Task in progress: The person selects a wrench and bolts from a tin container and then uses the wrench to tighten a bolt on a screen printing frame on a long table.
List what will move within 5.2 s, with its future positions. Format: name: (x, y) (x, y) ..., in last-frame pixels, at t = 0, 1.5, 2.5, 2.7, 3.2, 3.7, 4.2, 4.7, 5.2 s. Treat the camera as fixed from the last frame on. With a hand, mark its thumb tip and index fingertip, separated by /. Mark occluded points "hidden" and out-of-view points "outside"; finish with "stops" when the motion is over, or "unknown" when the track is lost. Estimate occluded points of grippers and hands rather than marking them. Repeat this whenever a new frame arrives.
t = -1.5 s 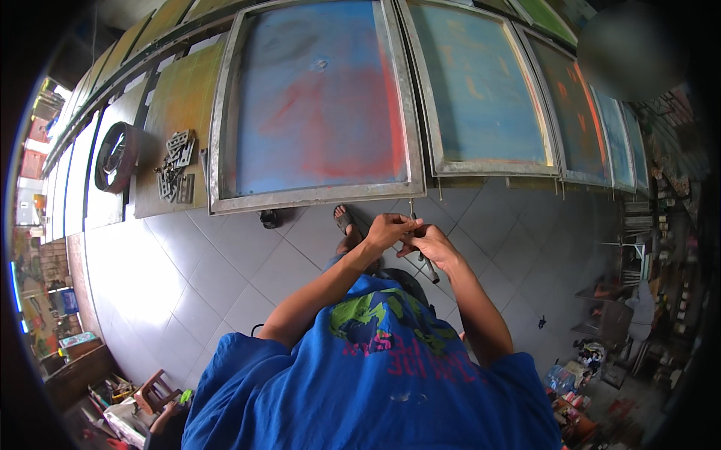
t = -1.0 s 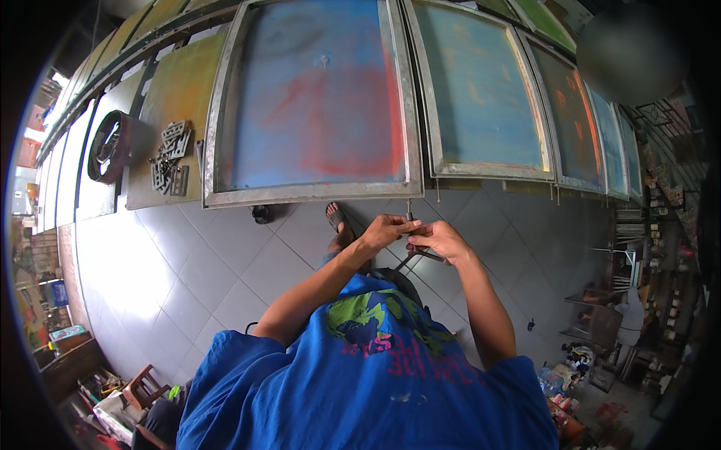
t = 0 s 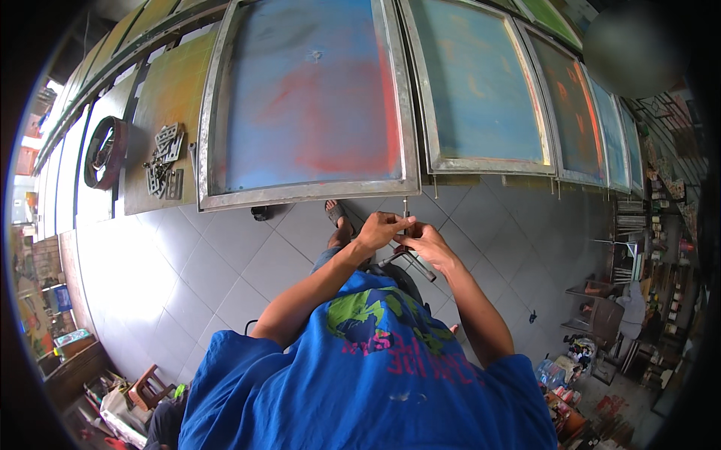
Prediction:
three-way metal socket wrench: (404, 251) (409, 253) (404, 252) (398, 252) (398, 252) (403, 252) (404, 251) (414, 276) (413, 243)
left hand: (413, 219)/(405, 230) (415, 223)/(406, 230) (407, 219)/(410, 226) (405, 216)/(410, 222) (409, 209)/(406, 216) (410, 206)/(411, 215) (410, 204)/(413, 213) (413, 202)/(404, 207) (407, 198)/(407, 204)
right hand: (398, 235)/(395, 233) (402, 244)/(406, 245) (402, 240)/(394, 244) (401, 239)/(394, 242) (399, 235)/(392, 238) (399, 233)/(395, 237) (394, 234)/(403, 238) (408, 241)/(411, 250) (412, 212)/(401, 215)

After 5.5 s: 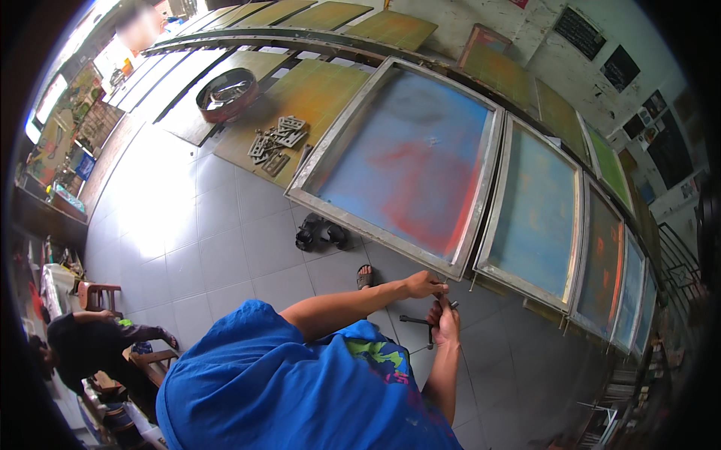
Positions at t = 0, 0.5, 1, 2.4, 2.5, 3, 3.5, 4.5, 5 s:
right hand: (445, 294)/(433, 293) (441, 296)/(431, 295) (431, 294)/(427, 301) (427, 291)/(429, 296) (425, 291)/(431, 300) (438, 293)/(429, 298) (426, 292)/(430, 302) (426, 295)/(423, 300) (435, 299)/(430, 308)

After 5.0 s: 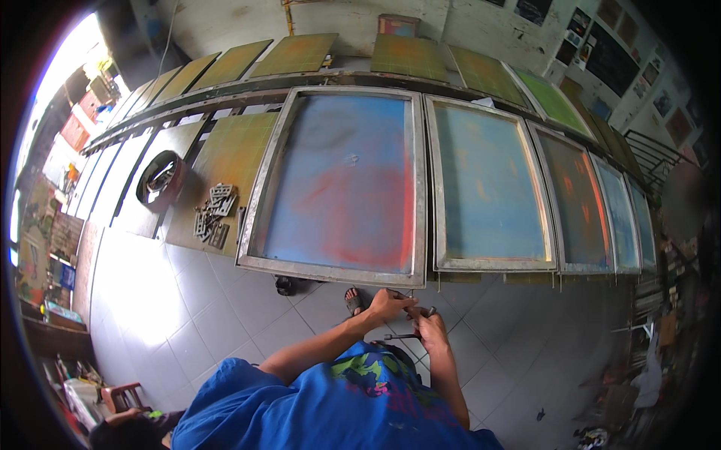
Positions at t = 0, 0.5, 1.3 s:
left hand: (415, 301)/(409, 304) (416, 303)/(413, 307) (414, 309)/(416, 319)
right hand: (410, 308)/(409, 318) (404, 307)/(413, 315) (412, 328)/(410, 330)

